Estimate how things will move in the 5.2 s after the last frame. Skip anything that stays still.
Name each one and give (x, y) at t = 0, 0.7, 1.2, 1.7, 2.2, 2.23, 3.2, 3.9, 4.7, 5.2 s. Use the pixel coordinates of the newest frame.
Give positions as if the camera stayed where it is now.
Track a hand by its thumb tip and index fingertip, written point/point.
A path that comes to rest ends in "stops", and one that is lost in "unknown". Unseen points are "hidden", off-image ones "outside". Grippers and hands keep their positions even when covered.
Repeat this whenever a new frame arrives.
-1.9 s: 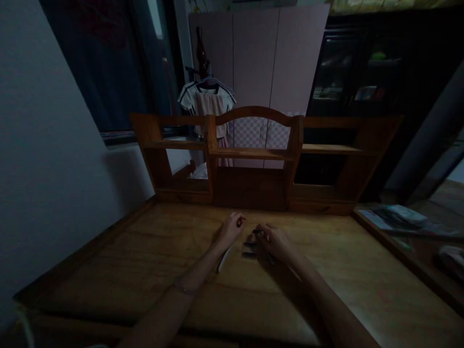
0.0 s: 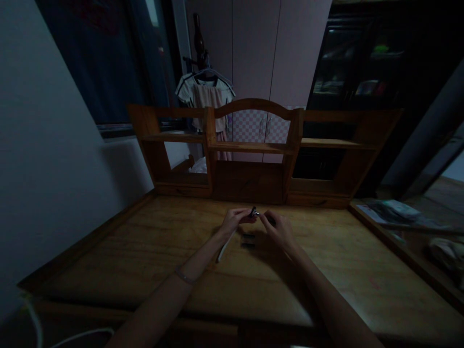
black and silver razor handle: (267, 218) (266, 219) (267, 218) (270, 216) (281, 210) (281, 210) (276, 214) stops
white toothbrush: (225, 246) (225, 246) (225, 246) (225, 246) hidden hidden hidden (239, 207) (241, 204) (253, 209)
razor blade cartridge: (253, 211) (254, 211) (254, 211) (254, 211) hidden hidden hidden (248, 237) stops
left hand: (250, 211)/(255, 212) (252, 212)/(255, 213) (252, 212)/(255, 213) (251, 211)/(254, 212) (253, 228)/(252, 228) (253, 230)/(252, 231) (249, 237)/(249, 228) (237, 213)/(237, 214) (238, 210)/(242, 203) (246, 217)/(251, 206)
right hand: (262, 215)/(262, 220) (261, 217)/(263, 225) (260, 217)/(263, 226) (264, 213)/(269, 225) (277, 207)/(276, 216) (276, 207)/(275, 217) (270, 210)/(272, 219) (273, 214)/(272, 214) (271, 214)/(273, 225) (270, 215)/(275, 224)

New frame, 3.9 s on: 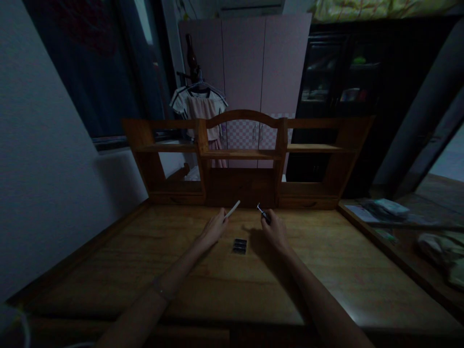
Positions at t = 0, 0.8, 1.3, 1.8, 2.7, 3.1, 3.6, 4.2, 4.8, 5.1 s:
white toothbrush: (230, 213) (230, 209) (241, 213) (241, 212) (242, 213) (242, 212) (244, 213) (243, 211) stops
left hand: (229, 218)/(229, 219) (229, 215)/(233, 209) (237, 222)/(241, 211) (236, 220)/(241, 212) (237, 220)/(242, 212) (238, 222)/(243, 213) (239, 223)/(243, 215) (238, 222)/(242, 213) stops
right hand: (263, 217)/(263, 218) (262, 218)/(264, 229) (261, 219)/(266, 227) (256, 221)/(264, 228) (255, 222)/(266, 228) (256, 222)/(267, 228) (256, 222)/(267, 228) (256, 222)/(267, 228) (265, 215)/(270, 224) (271, 213)/(272, 216)

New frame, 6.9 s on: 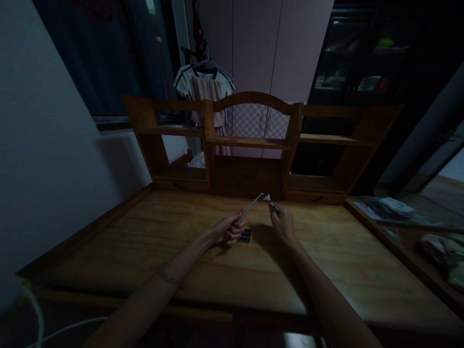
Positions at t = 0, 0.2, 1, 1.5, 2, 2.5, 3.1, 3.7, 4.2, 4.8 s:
right hand: (272, 208)/(268, 210) (271, 208)/(268, 209) (267, 211)/(268, 220) (271, 207)/(274, 220) (264, 208)/(270, 220) (264, 209)/(270, 220) (266, 208)/(271, 220) (270, 210)/(270, 216) (271, 212)/(271, 213) (271, 210)/(270, 211)

